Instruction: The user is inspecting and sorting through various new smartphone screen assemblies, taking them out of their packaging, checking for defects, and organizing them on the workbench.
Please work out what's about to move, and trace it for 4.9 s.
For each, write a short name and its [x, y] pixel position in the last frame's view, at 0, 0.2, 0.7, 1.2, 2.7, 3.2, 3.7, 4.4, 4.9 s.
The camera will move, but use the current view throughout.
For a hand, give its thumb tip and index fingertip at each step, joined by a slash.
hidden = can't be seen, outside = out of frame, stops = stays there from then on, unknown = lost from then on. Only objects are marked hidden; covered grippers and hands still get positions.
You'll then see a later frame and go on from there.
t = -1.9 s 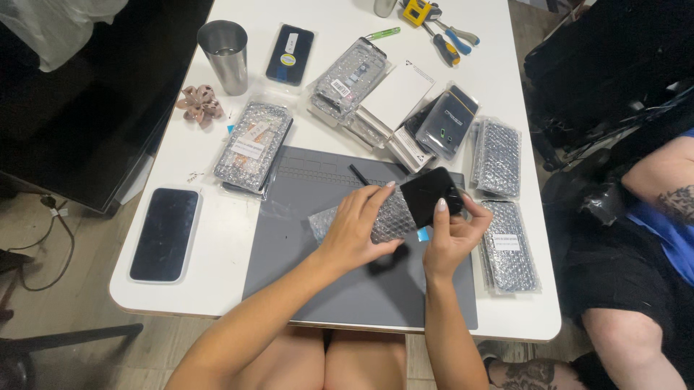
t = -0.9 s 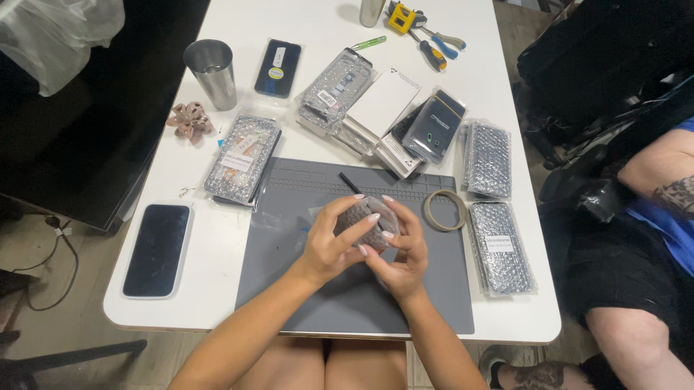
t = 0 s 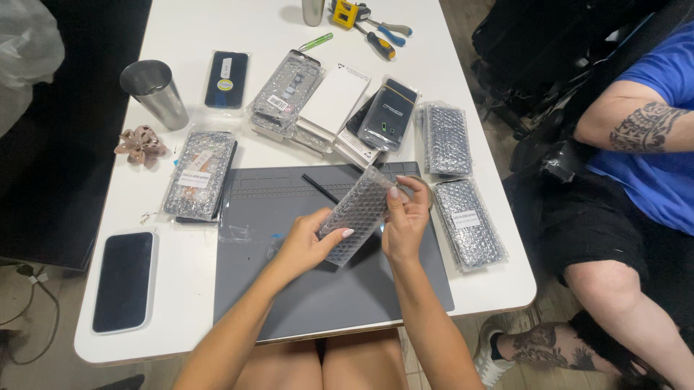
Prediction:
bubble wrap sleeve: [357, 216] [352, 212] [239, 76] [229, 73] [225, 90] stops
bubble wrap sleeve with barcode: [287, 90] [287, 90] [287, 90] [287, 90] [290, 83] [283, 81] [319, 182] [336, 210] [308, 201]
left hand: [347, 231]/[340, 230] [343, 229]/[335, 228] [237, 79]/[197, 56] [229, 69]/[209, 55] [308, 101]/[267, 70] [300, 99]/[265, 72] [319, 200]/[319, 170] [257, 190]/[318, 211] [266, 187]/[266, 182]
right hand: [397, 189]/[403, 181] [390, 185]/[389, 179] [292, 234]/[290, 239] [300, 230]/[303, 236] [309, 222]/[309, 230] [312, 216]/[313, 225] [357, 187]/[364, 166] [363, 197]/[365, 190] [327, 215]/[327, 198]

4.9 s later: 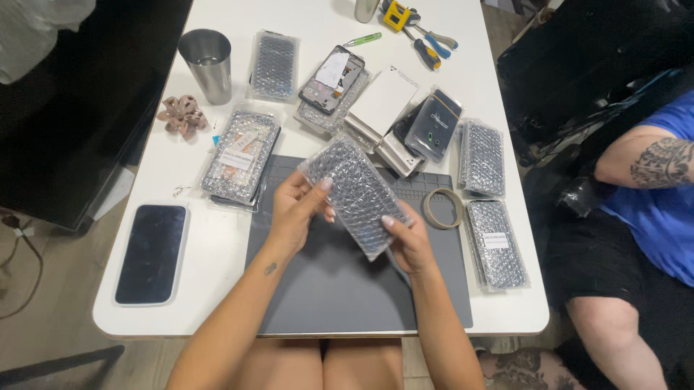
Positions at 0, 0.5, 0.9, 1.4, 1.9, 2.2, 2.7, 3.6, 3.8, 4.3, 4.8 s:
bubble wrap sleeve with barcode: [354, 197] [358, 202] [366, 207] [376, 189] [362, 190] [349, 183] [363, 195] [370, 197] [355, 198] [373, 211] [390, 237]
left hand: [331, 179]/[327, 173] [332, 184]/[336, 171] [339, 190]/[347, 179] [343, 194]/[333, 166] [371, 218]/[340, 173] [341, 187]/[351, 167] [347, 193]/[355, 192] [357, 203]/[360, 201] [352, 197]/[350, 192] [364, 216]/[352, 216] [367, 226]/[369, 227]
right hand: [381, 215]/[380, 198] [351, 242]/[353, 239] [355, 252]/[358, 245] [368, 226]/[371, 233] [357, 225]/[364, 238] [349, 230]/[358, 217] [362, 218]/[360, 212] [362, 218]/[364, 220] [361, 220]/[364, 217] [406, 213]/[419, 196] [410, 255]/[415, 247]

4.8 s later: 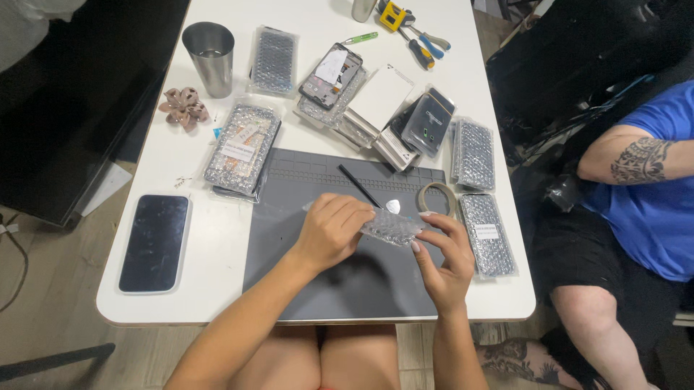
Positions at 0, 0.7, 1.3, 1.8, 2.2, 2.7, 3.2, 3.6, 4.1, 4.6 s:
bubble wrap sleeve with barcode: [390, 226] [391, 230] [395, 240] [393, 231] [381, 198] [379, 199] [372, 198] [367, 197] [364, 198] [360, 202]
left hand: [371, 214]/[373, 215] [383, 232]/[375, 227] [385, 233]/[378, 228] [381, 232]/[377, 224] [344, 181]/[340, 174] [336, 179]/[331, 204] [330, 178]/[326, 203] [327, 175]/[322, 199] [335, 186]/[328, 206] [327, 184]/[321, 202]
right hand: [413, 241]/[418, 233] [413, 247]/[418, 253] [421, 251]/[426, 240] [411, 238]/[415, 231] [418, 191]/[418, 194] [415, 196]/[407, 200] [407, 200]/[408, 205] [396, 206]/[408, 200] [385, 206]/[391, 204] [390, 209]/[380, 217]

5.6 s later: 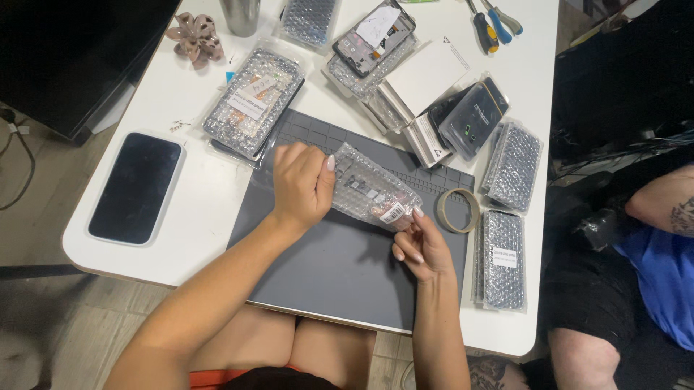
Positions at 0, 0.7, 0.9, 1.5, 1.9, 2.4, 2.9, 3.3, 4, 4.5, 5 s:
bubble wrap sleeve with barcode: [371, 188] [374, 183] [377, 183] [375, 188] [378, 187] [379, 185] [368, 172] [370, 172] [364, 178] [377, 187] [378, 183]
left hand: [327, 157]/[326, 178] [325, 158]/[324, 179] [329, 163]/[324, 183] [325, 162]/[322, 184] [335, 164]/[327, 182] [337, 164]/[329, 180] [316, 148]/[317, 166] [314, 144]/[315, 161] [305, 148]/[321, 157] [332, 154]/[342, 163] [335, 151]/[341, 160]
right hand: [419, 208]/[400, 218] [424, 209]/[400, 211] [415, 215]/[400, 206] [404, 230]/[387, 216] [408, 227]/[390, 207] [408, 218]/[391, 215] [408, 220]/[403, 202] [412, 211]/[415, 205] [406, 205]/[433, 202] [408, 207]/[409, 193] [414, 203]/[417, 190]

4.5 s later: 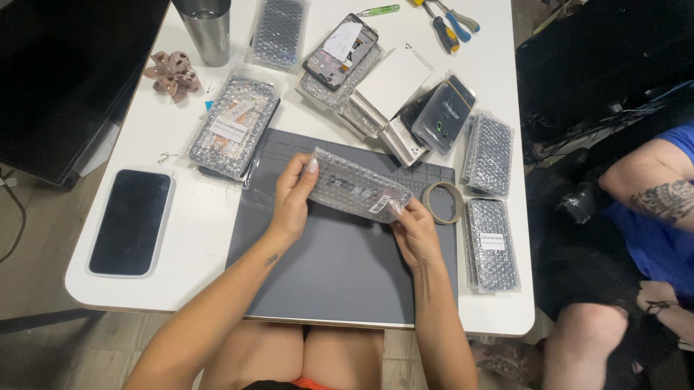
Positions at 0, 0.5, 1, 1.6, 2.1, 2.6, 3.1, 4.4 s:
bubble wrap sleeve with barcode: [358, 187] [359, 184] [357, 187] [337, 201] [332, 209] [369, 188] [349, 147] [426, 131]
left hand: [311, 162]/[322, 169] [313, 159]/[321, 166] [310, 161]/[322, 161] [299, 166]/[317, 136] [292, 147]/[333, 138] [320, 98]/[390, 87] [240, 28]/[326, 40] [344, 69]/[346, 73]
right hand: [390, 203]/[390, 189] [396, 198]/[397, 186] [386, 205]/[392, 196] [372, 215]/[395, 210] [354, 228]/[347, 209] [419, 233]/[407, 215] [415, 214]/[442, 231] [497, 153]/[501, 140]

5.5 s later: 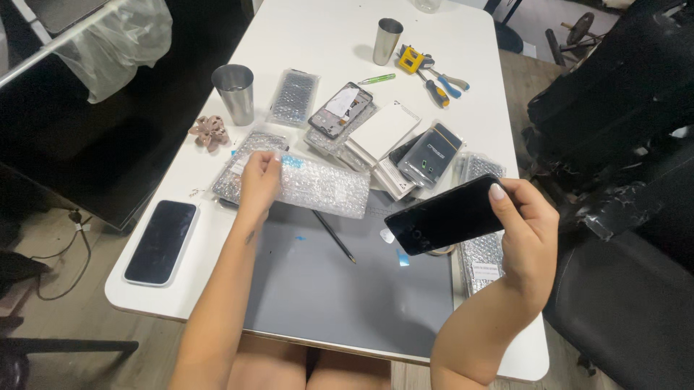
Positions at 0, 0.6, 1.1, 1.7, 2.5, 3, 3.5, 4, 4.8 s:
bubble wrap sleeve with barcode: [320, 186] [320, 202] stops
cracked screen assembly with metal frame: [447, 214] [433, 213] [413, 203] [427, 205] [424, 208] [425, 207] [431, 202] [411, 200] [406, 232]
left hand: [277, 158]/[278, 158] [372, 179]/[387, 189] [389, 179]/[418, 228] [394, 192]/[441, 200] [393, 172]/[455, 216] [394, 176]/[454, 216] [417, 194]/[424, 188] [405, 178]/[440, 207] [384, 236]/[425, 240]
right hand: [497, 184]/[487, 184] [500, 188]/[489, 184] [487, 176]/[464, 165] [507, 159]/[467, 130] [490, 160]/[437, 142] [491, 156]/[426, 135] [482, 164]/[440, 135] [449, 161]/[448, 149] [441, 185]/[435, 171]

